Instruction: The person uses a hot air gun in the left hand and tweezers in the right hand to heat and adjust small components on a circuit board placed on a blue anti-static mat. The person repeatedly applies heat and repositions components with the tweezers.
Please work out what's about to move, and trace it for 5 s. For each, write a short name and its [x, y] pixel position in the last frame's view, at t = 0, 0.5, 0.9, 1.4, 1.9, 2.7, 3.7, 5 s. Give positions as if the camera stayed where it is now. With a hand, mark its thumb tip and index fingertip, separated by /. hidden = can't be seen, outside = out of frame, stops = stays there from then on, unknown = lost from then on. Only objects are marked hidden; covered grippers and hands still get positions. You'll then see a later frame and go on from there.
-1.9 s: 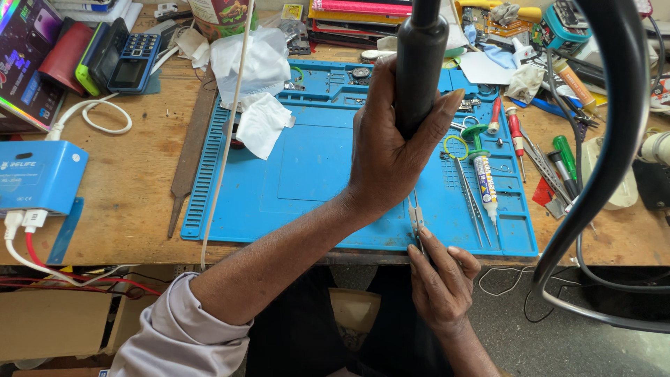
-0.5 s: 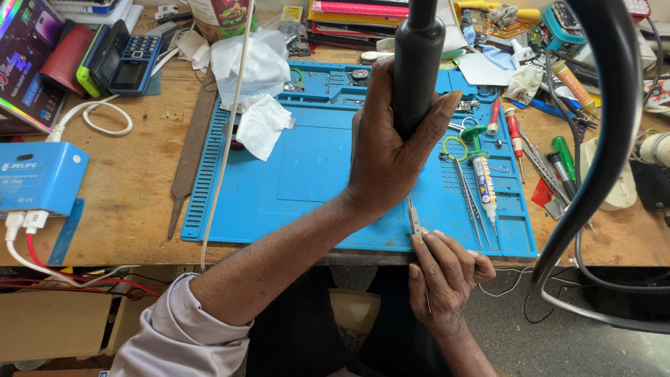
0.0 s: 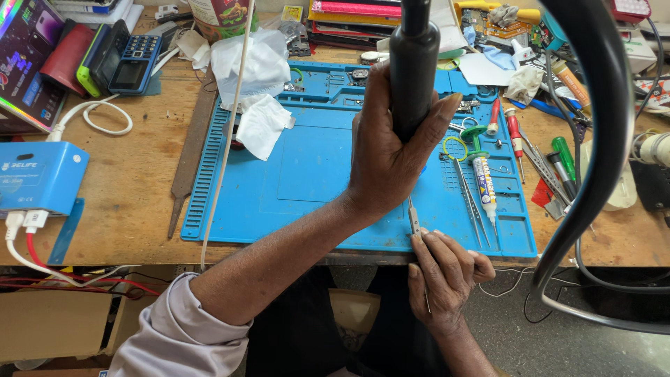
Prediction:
black hot air gun: [412, 76] [415, 76] [414, 77] [425, 85] [434, 85] [444, 83] [444, 77] [430, 62]
left hand: [451, 108]/[422, 85] [451, 110]/[422, 88] [453, 110]/[424, 88] [462, 117]/[432, 96] [472, 116]/[443, 93] [481, 115]/[453, 89] [479, 107]/[450, 85] [464, 94]/[436, 69]

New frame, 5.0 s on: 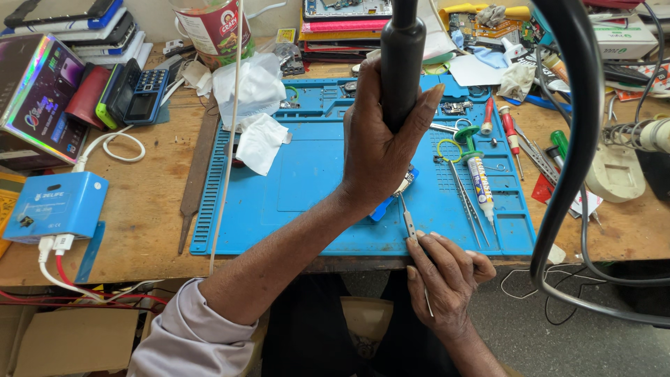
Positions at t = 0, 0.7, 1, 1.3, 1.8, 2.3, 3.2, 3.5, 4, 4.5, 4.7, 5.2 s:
black hot air gun: [401, 71] [399, 74] [398, 77] [397, 80] [402, 83] [402, 84] [402, 87] [402, 86] [400, 87] [400, 87] [398, 86] [395, 84]
left hand: [436, 97]/[408, 76] [434, 101]/[406, 80] [433, 101]/[405, 84] [433, 104]/[404, 87] [436, 110]/[408, 92] [437, 113]/[411, 95] [439, 114]/[411, 95] [438, 115]/[411, 92] [437, 116]/[409, 94] stops

